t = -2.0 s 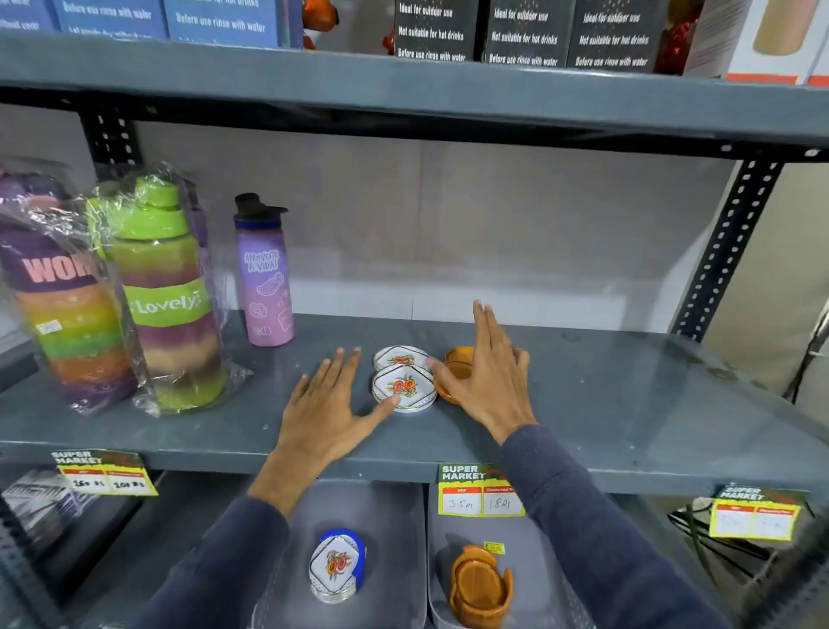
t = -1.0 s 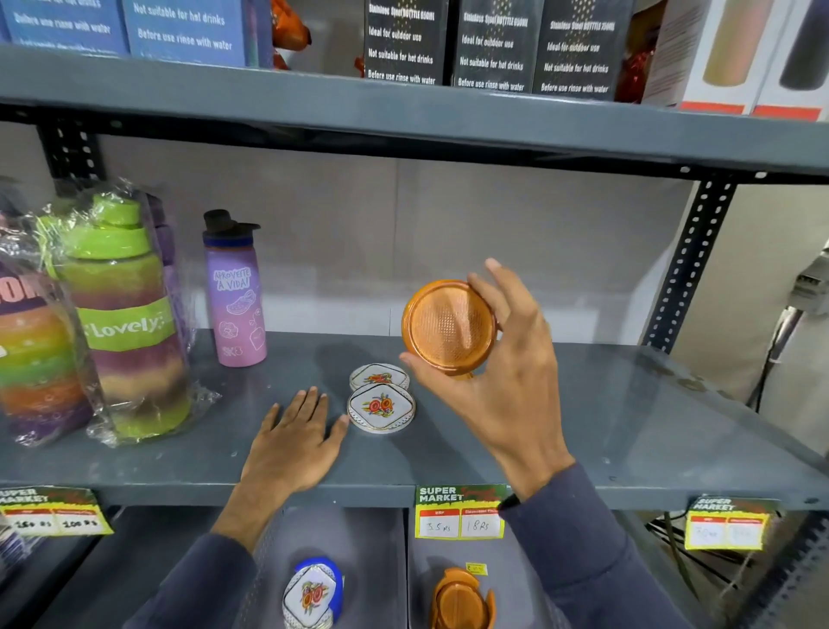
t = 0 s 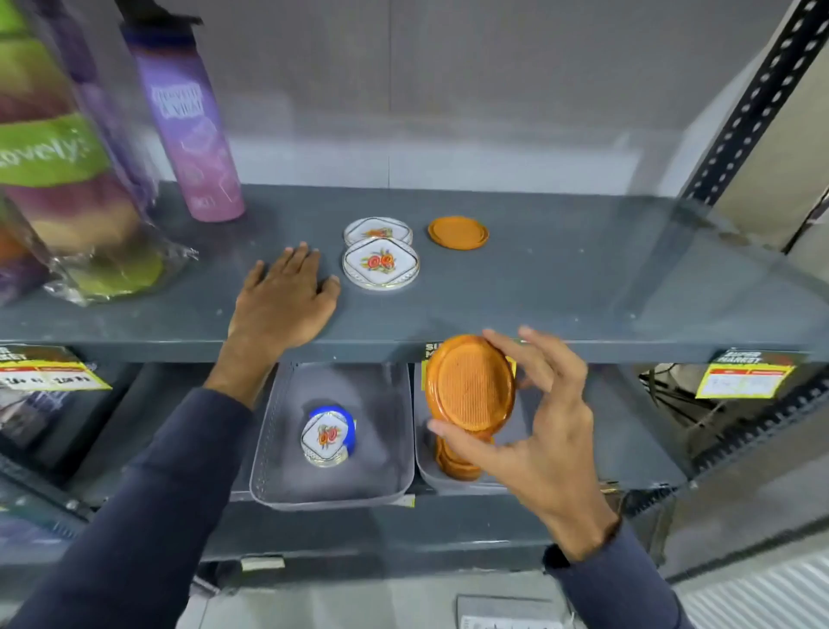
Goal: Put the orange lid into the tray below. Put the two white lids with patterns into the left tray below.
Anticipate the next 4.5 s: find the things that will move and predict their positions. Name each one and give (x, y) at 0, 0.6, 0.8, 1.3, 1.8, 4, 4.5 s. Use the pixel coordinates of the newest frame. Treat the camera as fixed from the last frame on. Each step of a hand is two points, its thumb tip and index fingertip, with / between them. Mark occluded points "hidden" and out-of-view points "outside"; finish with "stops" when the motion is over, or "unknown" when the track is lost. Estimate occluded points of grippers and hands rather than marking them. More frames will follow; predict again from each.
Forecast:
round orange lid: (469, 385) (457, 431) (459, 432) (459, 435) stops
white floral-patterned lid: (381, 262) (381, 262) (381, 262) (381, 262) (381, 262) (342, 366) (315, 455)
right hand: (432, 432)/(513, 334) (433, 449)/(473, 408) (439, 451)/(476, 409) (441, 453)/(473, 402) (411, 429)/(439, 382) (382, 415)/(465, 303) (297, 492)/(346, 443)

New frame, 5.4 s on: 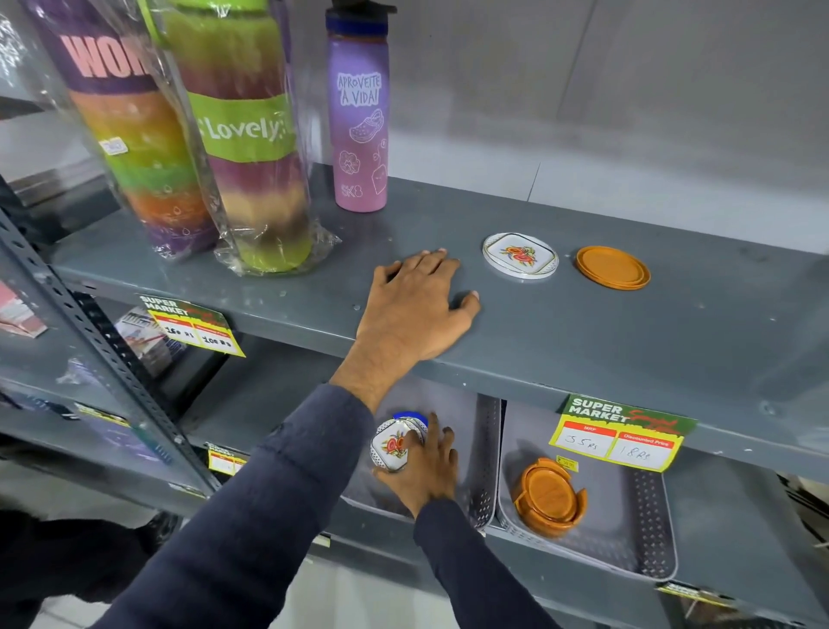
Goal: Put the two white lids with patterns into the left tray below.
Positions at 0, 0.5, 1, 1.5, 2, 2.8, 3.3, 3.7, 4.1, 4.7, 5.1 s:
white floral-patterned lid: (519, 255) (519, 255) (519, 255) (519, 255) (519, 255) (549, 146) (566, 271) (418, 483) (381, 452) (387, 445) (397, 440)
left hand: (471, 289)/(456, 254) (470, 290)/(456, 256) (471, 291)/(457, 256) (472, 290)/(459, 251) (473, 287)/(458, 251) (476, 287)/(460, 249) (477, 321)/(457, 268) (471, 288)/(456, 254) stops
right hand: (372, 473)/(410, 438) (388, 461)/(414, 427) (451, 419)/(503, 399) (501, 248)/(573, 175) (501, 270)/(554, 216) (482, 216)/(616, 103) (471, 384)/(672, 241) (384, 529)/(436, 463) (360, 471)/(386, 445) (363, 472)/(394, 431) (396, 470)/(406, 436)

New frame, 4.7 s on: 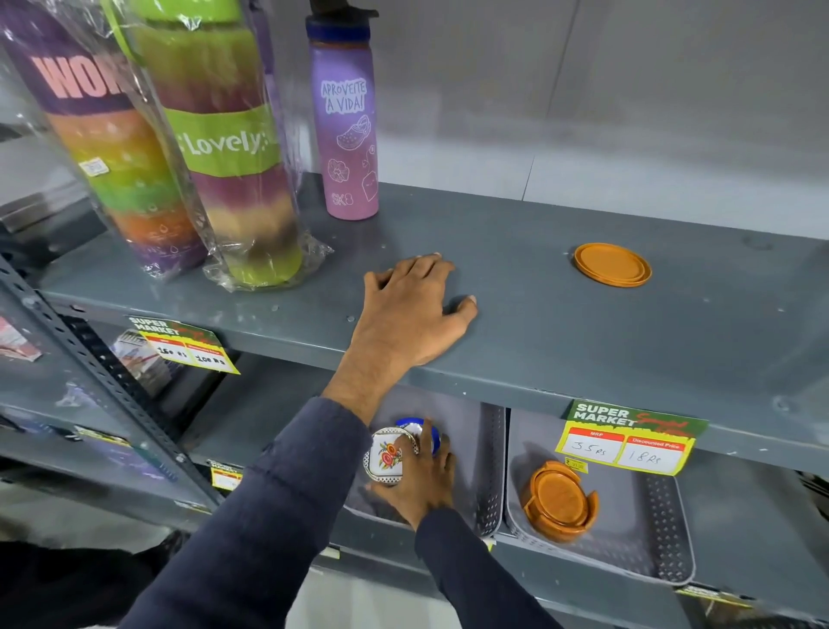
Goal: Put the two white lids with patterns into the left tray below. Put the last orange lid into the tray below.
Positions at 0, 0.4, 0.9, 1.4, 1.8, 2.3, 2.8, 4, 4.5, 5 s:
white floral-patterned lid: (391, 455) (402, 450) (403, 447) (408, 447) (415, 449) stops
round orange lid: (611, 265) (611, 265) (611, 265) (611, 265) (611, 265) (611, 265) (609, 261) outside (756, 416) (587, 523)
right hand: (368, 484)/(397, 440) (402, 480)/(410, 444) (380, 478)/(412, 438) (403, 471)/(416, 438) (425, 436)/(439, 410) (589, 249)/(657, 187) (576, 267)/(639, 227) outside/(753, 69) outside/(660, 312) (588, 587)/(606, 500)

